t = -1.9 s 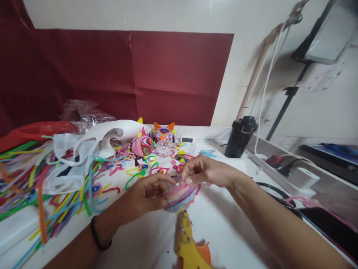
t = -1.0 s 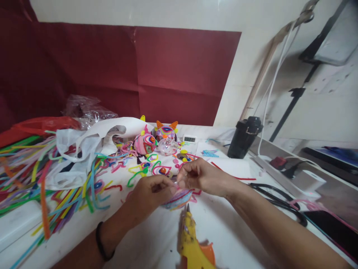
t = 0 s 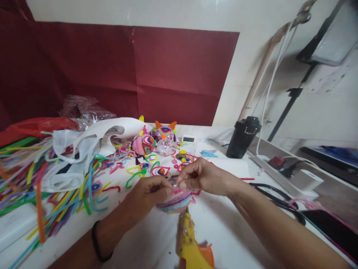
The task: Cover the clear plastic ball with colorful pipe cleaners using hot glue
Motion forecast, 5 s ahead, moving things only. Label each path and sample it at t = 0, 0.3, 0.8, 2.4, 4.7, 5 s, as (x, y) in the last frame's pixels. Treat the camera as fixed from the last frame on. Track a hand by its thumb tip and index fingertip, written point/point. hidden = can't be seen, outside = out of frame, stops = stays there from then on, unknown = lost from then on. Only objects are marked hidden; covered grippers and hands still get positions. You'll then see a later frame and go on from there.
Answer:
clear plastic ball wrapped in colorful pipe cleaners: (175, 197) (175, 197) (176, 195) (180, 200) (180, 178) (180, 177)
yellow hot glue gun: (191, 247) (191, 247) (191, 247) (191, 247) hidden (229, 228)
left hand: (174, 190)/(168, 200) (174, 191)/(167, 200) (174, 188)/(169, 196) (177, 197)/(184, 194) (171, 199)/(191, 198) (170, 201)/(192, 197)
right hand: (178, 191)/(177, 190) (182, 188)/(177, 188) (186, 183)/(180, 181) (188, 182)/(181, 177) unknown

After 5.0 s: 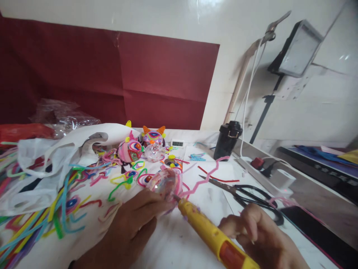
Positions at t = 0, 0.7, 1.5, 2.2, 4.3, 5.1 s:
clear plastic ball wrapped in colorful pipe cleaners: (164, 188) (166, 187) (167, 188) (168, 188) (155, 182) (163, 188)
yellow hot glue gun: (214, 238) (218, 235) (221, 233) (221, 234) (184, 256) outside
pink pipe cleaner: (201, 180) (204, 181) (209, 183) (212, 184) (191, 170) (180, 185)
left hand: (153, 214)/(175, 210) (154, 215)/(175, 212) (155, 216)/(175, 210) (156, 216)/(177, 210) (151, 195)/(159, 193) (154, 202)/(165, 201)

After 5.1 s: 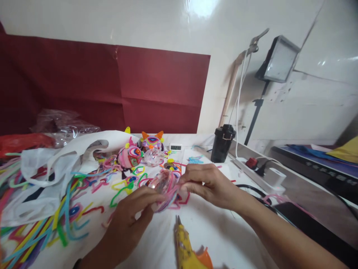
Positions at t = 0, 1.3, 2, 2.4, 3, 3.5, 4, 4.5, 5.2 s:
clear plastic ball wrapped in colorful pipe cleaners: (164, 190) (168, 196) (174, 211) (173, 214) (174, 219) (175, 225) (176, 222) (176, 220) (171, 217)
pink pipe cleaner: (180, 187) (179, 183) (181, 200) (179, 200) (177, 202) (179, 204) (179, 203) (178, 202) (176, 201)
left hand: (156, 203)/(167, 202) (155, 208)/(162, 205) (159, 215)/(159, 195) (162, 215)/(169, 196) (162, 215)/(169, 200) (162, 221)/(175, 207) (157, 218)/(176, 206) (159, 217)/(175, 203) (163, 209)/(168, 191)
right hand: (181, 189)/(179, 191) (176, 182)/(174, 176) (183, 199)/(181, 199) (183, 200)/(181, 198) (183, 198)/(181, 198) (183, 199)/(180, 199) (184, 198)/(180, 198) stops

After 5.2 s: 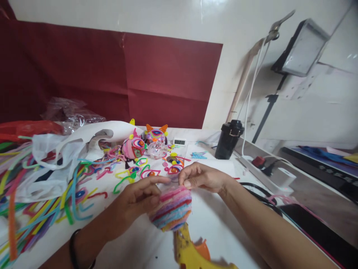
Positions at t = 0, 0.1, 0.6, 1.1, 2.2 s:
clear plastic ball wrapped in colorful pipe cleaners: (171, 206) (171, 205) (172, 203) (173, 213) (174, 218)
pink pipe cleaner: (176, 191) (177, 190) (181, 186) (173, 201) (172, 207)
left hand: (163, 197)/(169, 182) (162, 197)/(169, 182) (162, 195)/(169, 180) (167, 203)/(172, 185) (172, 212)/(174, 206)
right hand: (185, 187)/(181, 187) (186, 187)/(181, 187) (185, 178)/(178, 179) (175, 201)/(173, 202) (178, 204)/(176, 204)

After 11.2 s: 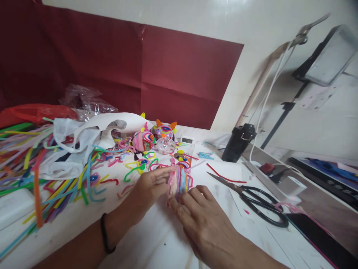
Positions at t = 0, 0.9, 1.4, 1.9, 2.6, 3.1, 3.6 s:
clear plastic ball wrapped in colorful pipe cleaners: (177, 183) (178, 191) (175, 191) (179, 193) (181, 192) (183, 189) (181, 188)
left hand: (171, 188)/(177, 166) (176, 192)/(179, 169) (176, 195)/(179, 169) (179, 195)/(177, 169) (177, 192)/(175, 166) (178, 185)/(174, 190) (177, 181)/(171, 192)
right hand: (181, 216)/(168, 198) (184, 184)/(174, 186) (179, 193)/(180, 194) (176, 186)/(177, 190) (180, 188)/(177, 171) (179, 184)/(185, 171) (183, 179)/(177, 182)

